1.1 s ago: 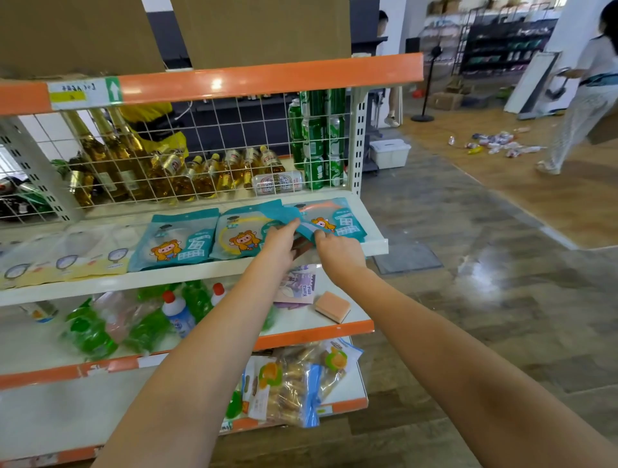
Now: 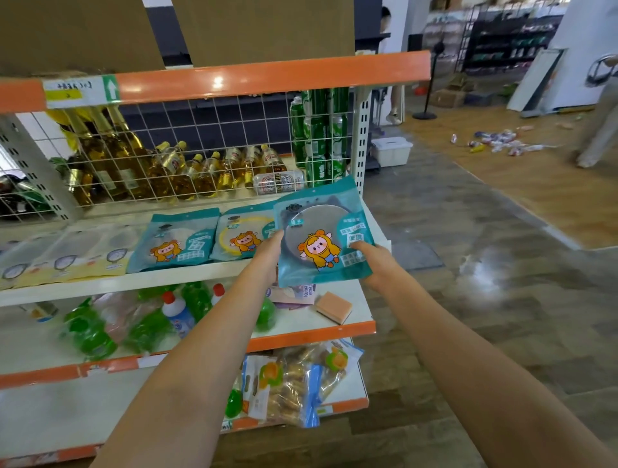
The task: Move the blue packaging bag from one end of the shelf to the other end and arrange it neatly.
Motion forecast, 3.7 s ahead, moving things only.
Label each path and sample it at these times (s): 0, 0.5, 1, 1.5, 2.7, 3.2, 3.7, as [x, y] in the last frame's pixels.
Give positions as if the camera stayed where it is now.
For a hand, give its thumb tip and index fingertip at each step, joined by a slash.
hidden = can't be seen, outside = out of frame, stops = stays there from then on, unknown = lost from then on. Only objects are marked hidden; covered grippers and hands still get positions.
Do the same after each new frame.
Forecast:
blue cartoon packaging bag with grey disc: [322, 234] [311, 242] [270, 264] [246, 259] [248, 229] [256, 231] [255, 232]
left hand: [286, 227]/[291, 243] [277, 230]/[280, 241] [239, 251]/[237, 264] [215, 251]/[219, 260] [223, 214]/[226, 228] [228, 218]/[229, 230] [224, 222]/[222, 229]
right hand: [348, 245]/[350, 244] [355, 243]/[354, 246] [328, 241]/[322, 235] [293, 241]/[292, 236] [289, 211]/[289, 209] [291, 211]/[292, 210] [292, 214]/[292, 213]

